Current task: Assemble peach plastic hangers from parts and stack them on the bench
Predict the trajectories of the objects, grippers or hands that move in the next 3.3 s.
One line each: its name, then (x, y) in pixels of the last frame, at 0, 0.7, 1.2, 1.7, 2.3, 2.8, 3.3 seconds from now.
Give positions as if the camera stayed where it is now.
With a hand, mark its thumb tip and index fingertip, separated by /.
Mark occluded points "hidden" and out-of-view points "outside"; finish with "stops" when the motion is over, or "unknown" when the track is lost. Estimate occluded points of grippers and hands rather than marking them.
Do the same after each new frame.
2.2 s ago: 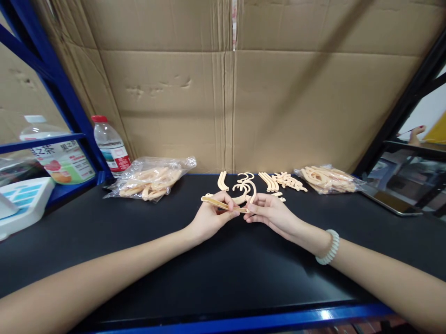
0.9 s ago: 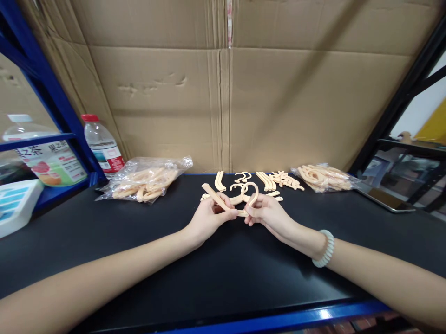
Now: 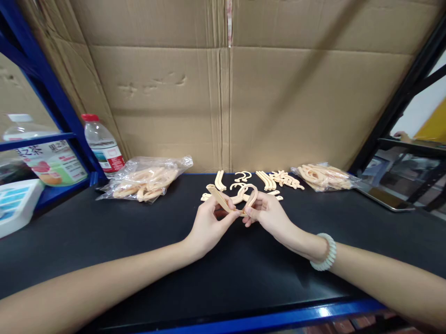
peach hanger arm: (222, 199) (220, 198) (218, 194) stops
peach hanger hook: (253, 190) (243, 187) (243, 184) (243, 184) (243, 187) (241, 188) (241, 196)
peach hanger arm: (265, 179) (265, 179) (265, 179) (264, 178) (243, 183) (254, 183) (254, 188)
left hand: (241, 210)/(232, 211) (239, 207)/(228, 201) stops
right hand: (239, 210)/(249, 210) (242, 199)/(244, 207) (257, 180)/(252, 183) (265, 184)/(262, 188) (258, 188)/(258, 180) (246, 206)/(246, 197) (241, 213)/(240, 204)

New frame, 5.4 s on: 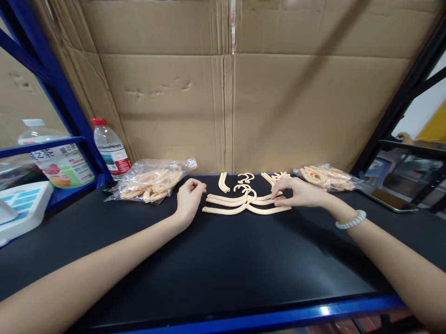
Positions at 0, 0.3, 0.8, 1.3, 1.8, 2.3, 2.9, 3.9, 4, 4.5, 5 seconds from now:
peach hanger arm: (226, 212) (228, 215) (232, 207) (233, 206) (234, 205) (234, 205) (233, 205) (227, 207) stops
peach hanger arm: (220, 183) (220, 183) (220, 183) (220, 183) (220, 183) (220, 183) (220, 183) (220, 183) (220, 183) (215, 181) (206, 184)
peach hanger hook: (244, 182) (244, 182) (244, 182) (244, 182) (244, 182) (244, 182) (244, 182) (244, 182) (249, 179) (251, 178) (255, 174)
left hand: (209, 187)/(205, 189) (234, 217)/(235, 209) (227, 209)/(229, 211) (227, 209)/(230, 210) (227, 210)/(233, 210) (227, 209)/(233, 210) (227, 209)/(232, 210) (217, 192)/(223, 185) (215, 190)/(222, 185) (204, 189)/(216, 190) (206, 189)/(212, 191)
right hand: (275, 204)/(273, 202) (271, 216)/(271, 208) (268, 205)/(267, 200) (262, 208)/(261, 194) (263, 204)/(262, 201) (264, 205)/(261, 201) (264, 205)/(262, 202) (256, 180)/(253, 178) (252, 179)/(250, 178) (247, 181)/(249, 182) (251, 176)/(251, 177)

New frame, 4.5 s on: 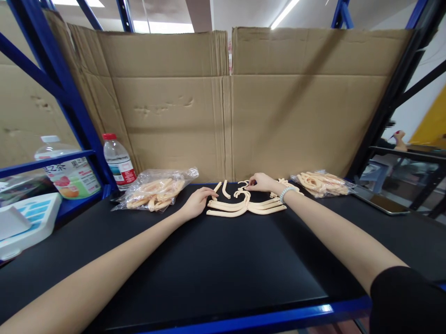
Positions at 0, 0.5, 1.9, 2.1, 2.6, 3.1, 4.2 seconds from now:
peach hanger arm: (216, 189) (208, 192) (229, 204) (229, 205) (231, 210) (230, 203) (227, 201)
left hand: (206, 197)/(217, 197) (208, 197)/(213, 199) (244, 213)/(235, 213) (245, 214)/(237, 216) (247, 217)/(239, 223) (246, 216)/(238, 207) (248, 216)/(237, 211)
right hand: (247, 189)/(249, 189) (251, 183)/(251, 184) (251, 205)/(250, 208) (249, 206)/(247, 210) (249, 208)/(255, 213) (247, 211)/(252, 215) (269, 185)/(266, 187)

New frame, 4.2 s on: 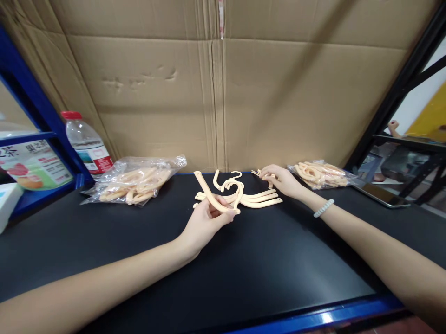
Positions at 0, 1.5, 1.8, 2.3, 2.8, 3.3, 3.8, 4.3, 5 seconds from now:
peach hanger arm: (211, 197) (213, 198) (218, 201) (215, 200) (200, 193) (214, 224) (223, 214) (220, 206) (216, 207)
peach hanger hook: (238, 186) (226, 200) (232, 200) (228, 196) (218, 180) (229, 199) (237, 192) (238, 186) (238, 184)
peach hanger arm: (263, 176) (245, 194) (243, 198) (239, 194) (250, 196) (256, 215) (259, 212) (258, 205) (258, 205)
left hand: (238, 213)/(226, 207) (237, 220)/(225, 208) (236, 224)/(227, 210) (234, 224)/(223, 209) (226, 203)/(213, 198) (201, 191)/(193, 176) (227, 224)/(238, 227) (227, 223)/(232, 218) (227, 224)/(236, 221)
right hand: (264, 176)/(260, 179) (237, 219)/(236, 211) (239, 222)/(234, 213) (235, 222)/(238, 218) (255, 198)/(258, 190) (267, 207)/(267, 203) (259, 213)/(267, 212) (261, 204)/(265, 204) (264, 200)/(266, 203)

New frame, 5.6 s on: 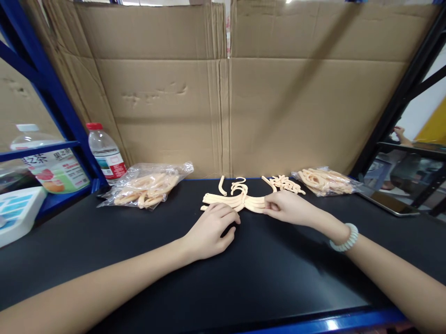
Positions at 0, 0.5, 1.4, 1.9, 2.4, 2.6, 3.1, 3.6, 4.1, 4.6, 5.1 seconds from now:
peach hanger arm: (221, 186) (221, 186) (221, 186) (218, 186) (206, 184) (200, 185) (198, 184) (227, 198) (230, 209) (223, 206) (220, 209)
peach hanger hook: (242, 179) (242, 179) (242, 179) (240, 179) (238, 177) (248, 169) (255, 194) (248, 195) (246, 210) (251, 205) (253, 191)
left hand: (233, 229)/(241, 227) (232, 229)/(240, 229) (205, 194)/(216, 193) (213, 191)/(222, 186) (204, 183)/(210, 188) (201, 187)/(204, 193) (193, 190)/(195, 185) (231, 207)/(231, 195) (239, 215)/(237, 210) (235, 207)/(228, 206) (237, 210)/(227, 211)
right hand: (267, 210)/(274, 214) (258, 226)/(266, 229) (258, 217)/(265, 221) (252, 181)/(245, 182) (244, 177)/(241, 179) (250, 169)/(248, 171) (260, 193)/(257, 192) (252, 200)/(253, 196) (247, 213)/(246, 206) (248, 211)/(248, 199) (251, 213)/(253, 184)

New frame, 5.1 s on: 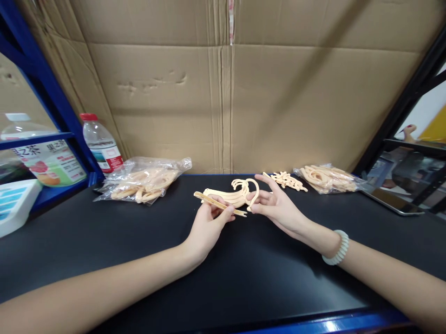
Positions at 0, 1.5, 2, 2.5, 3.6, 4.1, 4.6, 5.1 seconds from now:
peach hanger hook: (255, 186) (256, 193) (258, 196) (258, 196) (257, 193) (252, 189) (250, 188) (248, 186)
peach hanger arm: (271, 178) (271, 178) (271, 178) (271, 178) (271, 178) (271, 178) (280, 181) (271, 180)
left hand: (238, 207)/(227, 207) (238, 210)/(228, 212) (239, 213)/(229, 213) (242, 213)/(229, 213) (247, 216)/(234, 211) (246, 216)/(231, 211) (245, 214)/(231, 209) (243, 212)/(229, 207)
right hand: (252, 209)/(254, 180) (249, 210)/(257, 206) (249, 212)/(258, 207) (252, 212)/(257, 208) (245, 212)/(252, 208) (278, 182)/(269, 184) (274, 181)/(270, 182) (272, 174)/(265, 172)

